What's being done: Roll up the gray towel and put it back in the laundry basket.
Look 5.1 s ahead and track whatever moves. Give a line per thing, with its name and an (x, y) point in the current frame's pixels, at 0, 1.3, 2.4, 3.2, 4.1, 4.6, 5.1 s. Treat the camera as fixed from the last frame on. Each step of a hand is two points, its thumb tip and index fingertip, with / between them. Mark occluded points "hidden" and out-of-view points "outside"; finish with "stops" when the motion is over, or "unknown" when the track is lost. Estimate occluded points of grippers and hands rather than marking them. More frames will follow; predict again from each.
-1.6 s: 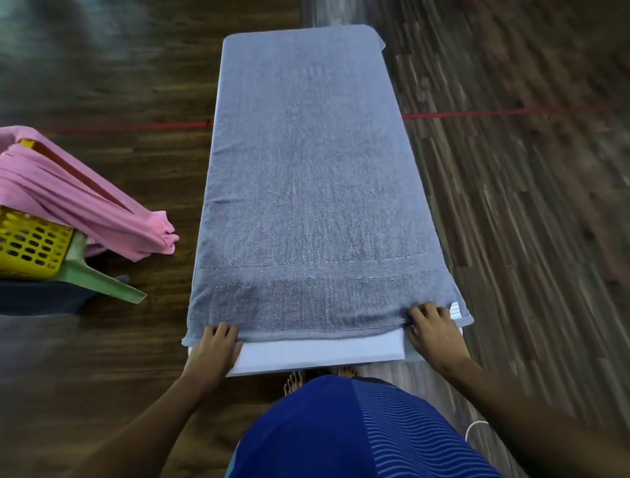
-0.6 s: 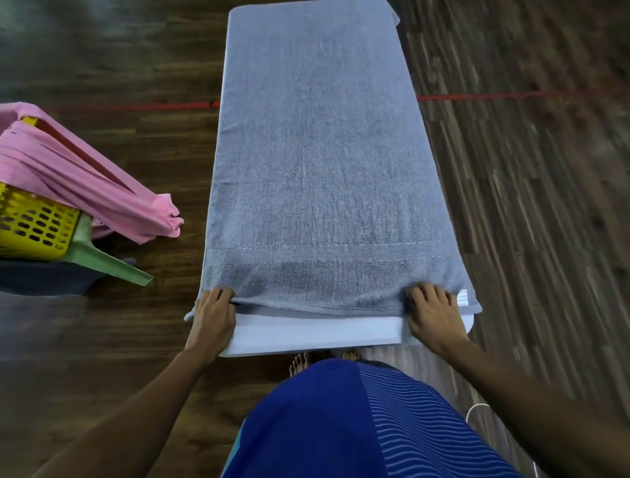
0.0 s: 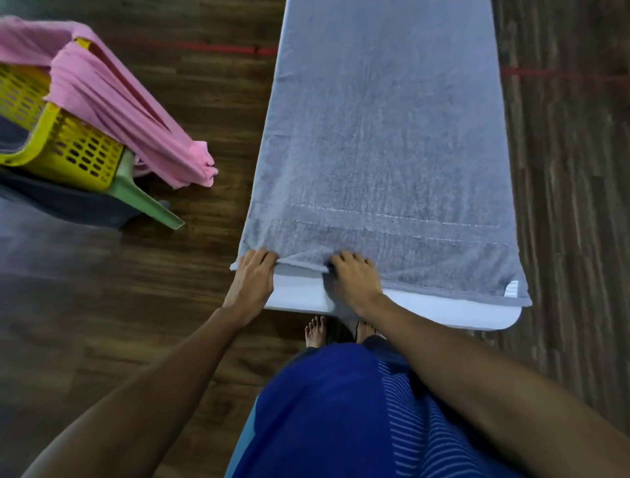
gray towel: (386, 133) (396, 123) (394, 129) (390, 131) (391, 129) (390, 129) (391, 120)
left hand: (268, 266)/(274, 261) (256, 271)/(263, 265) (260, 273)/(263, 263) (259, 266)/(265, 256) (257, 242)/(258, 237) (261, 251)/(262, 248) (262, 229)/(265, 228)
right hand: (333, 275)/(331, 261) (516, 307)/(505, 292) (507, 296)/(503, 286) (509, 301)/(506, 283) (515, 273)/(510, 269) (508, 279)/(499, 267) (508, 261)/(499, 253)

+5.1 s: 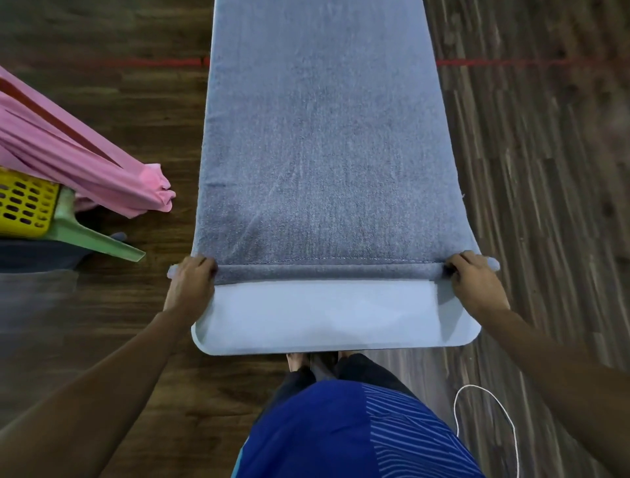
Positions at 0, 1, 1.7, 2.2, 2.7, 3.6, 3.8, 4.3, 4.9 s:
gray towel: (327, 146) (327, 149) (328, 166) (329, 170) (329, 165) (329, 159) (328, 166) (329, 161) (330, 169)
left hand: (206, 275)/(209, 274) (209, 281)/(209, 276) (218, 319)/(217, 315) (214, 312)/(216, 304) (215, 312)/(217, 307) (223, 301)/(223, 301) (220, 298)/(221, 293) (218, 311)/(221, 293) (220, 303)/(219, 292)
right hand: (463, 277)/(454, 269) (461, 271)/(458, 270) (462, 316)/(455, 306) (463, 301)/(457, 300) (458, 306)/(453, 299) (449, 293)/(448, 289) (449, 294)/(449, 285) (451, 307)/(444, 287) (448, 306)/(445, 294)

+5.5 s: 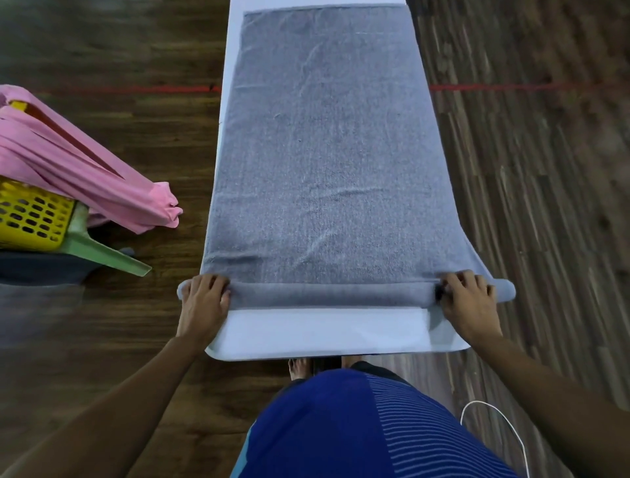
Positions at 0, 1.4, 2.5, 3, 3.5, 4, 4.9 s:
gray towel: (331, 182) (331, 175) (331, 158) (331, 167) (332, 191) (333, 187) (335, 202)
left hand: (225, 293)/(225, 290) (227, 283)/(227, 277) (235, 252)/(232, 258) (235, 282)/(233, 265) (232, 277)/(232, 276) (226, 286)/(227, 266) (241, 296)/(240, 272)
right hand: (449, 299)/(448, 290) (450, 276)/(441, 258) (432, 262)/(434, 254) (434, 268)/(431, 243) (433, 284)/(434, 284) (433, 301)/(430, 280) (429, 302)/(426, 274)

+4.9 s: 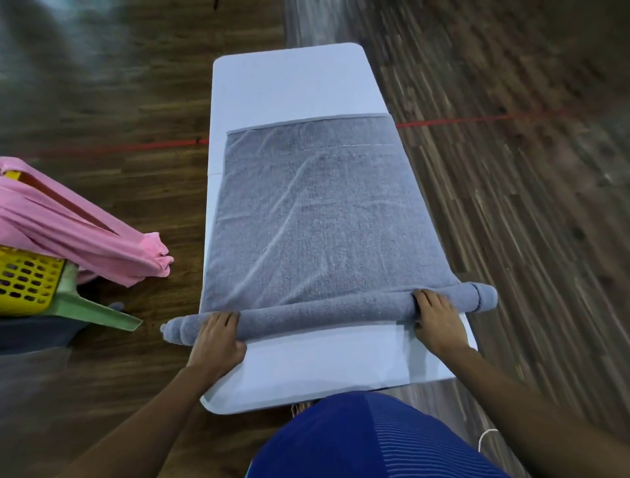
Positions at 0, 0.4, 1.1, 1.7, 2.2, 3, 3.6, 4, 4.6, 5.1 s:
gray towel: (323, 241) (323, 256) (326, 264) (329, 264) (326, 263) (327, 268) (328, 275) (324, 282) (326, 300) (321, 296)
left hand: (238, 343)/(235, 319) (236, 335)/(233, 334) (238, 338)/(237, 339) (234, 347)/(232, 332) (235, 347)/(231, 318) (228, 332)/(228, 313) (239, 340)/(238, 308) (228, 311)/(225, 302) (235, 316)/(228, 327) (246, 329)/(240, 306)
right hand: (423, 331)/(417, 303) (419, 316)/(417, 307) (414, 319)/(418, 316) (410, 331)/(407, 314) (414, 324)/(415, 295) (416, 318)/(410, 297) (409, 319)/(404, 290) (408, 289)/(407, 275) (405, 304)/(408, 300) (404, 305)/(398, 281)

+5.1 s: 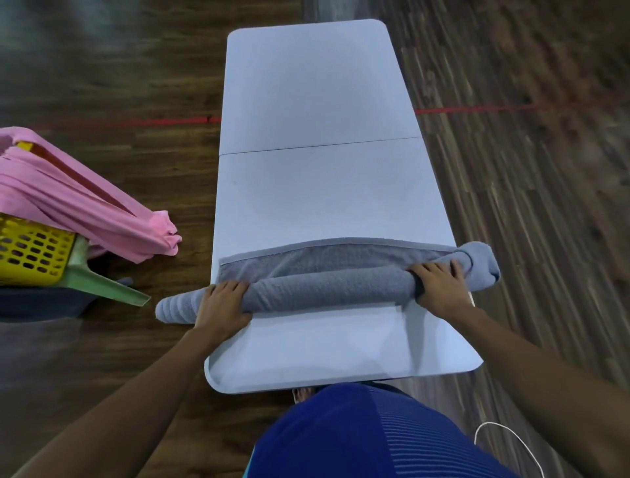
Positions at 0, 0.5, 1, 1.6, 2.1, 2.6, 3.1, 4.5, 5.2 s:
gray towel: (331, 283) (336, 283) (342, 286) (330, 272) (330, 236) (339, 256) (342, 258) outside outside
left hand: (254, 312)/(249, 288) (264, 288)/(255, 272) (249, 312)/(245, 277) (226, 308)/(227, 270) (311, 267)/(281, 261) (331, 308)/(323, 284) (279, 321)/(261, 297) outside outside
right hand: (414, 297)/(410, 272) (402, 286)/(412, 263) (421, 299)/(426, 267) (415, 286)/(413, 252) (367, 258)/(388, 249) (314, 271)/(370, 247) (333, 280)/(364, 244) outside outside

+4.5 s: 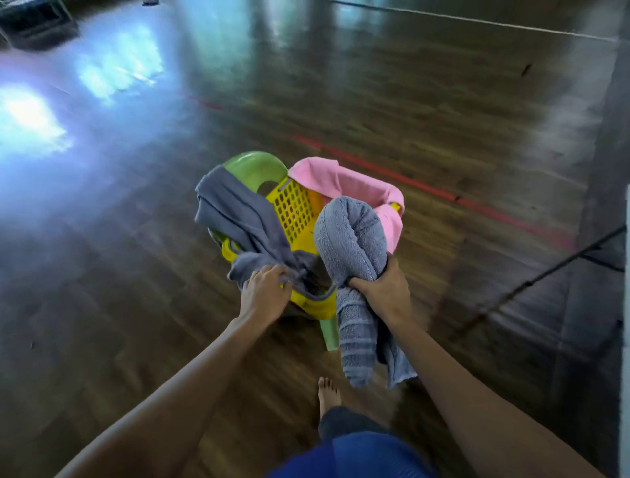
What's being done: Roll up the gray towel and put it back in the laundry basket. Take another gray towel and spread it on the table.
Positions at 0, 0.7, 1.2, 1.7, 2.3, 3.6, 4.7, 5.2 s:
gray towel: (356, 271) (299, 202) (305, 219) (314, 215) (313, 225) (264, 210) stops
gray towel: (254, 268) (254, 268) (254, 268) (254, 268) (254, 268) (250, 270) (235, 266) (227, 267)
left hand: (286, 279)/(287, 275) (273, 208)/(278, 193) (278, 212)/(277, 192) (276, 212)/(276, 192) (275, 211)/(275, 190) (232, 253)/(233, 253) (216, 245)/(215, 243) (210, 239)/(217, 232)
right hand: (348, 279)/(377, 257) (303, 223)/(328, 227) (303, 240)/(328, 240) (320, 242)/(336, 230) (316, 254)/(334, 240) (260, 253)/(255, 244) (257, 246)/(258, 241) (230, 242)/(220, 245)

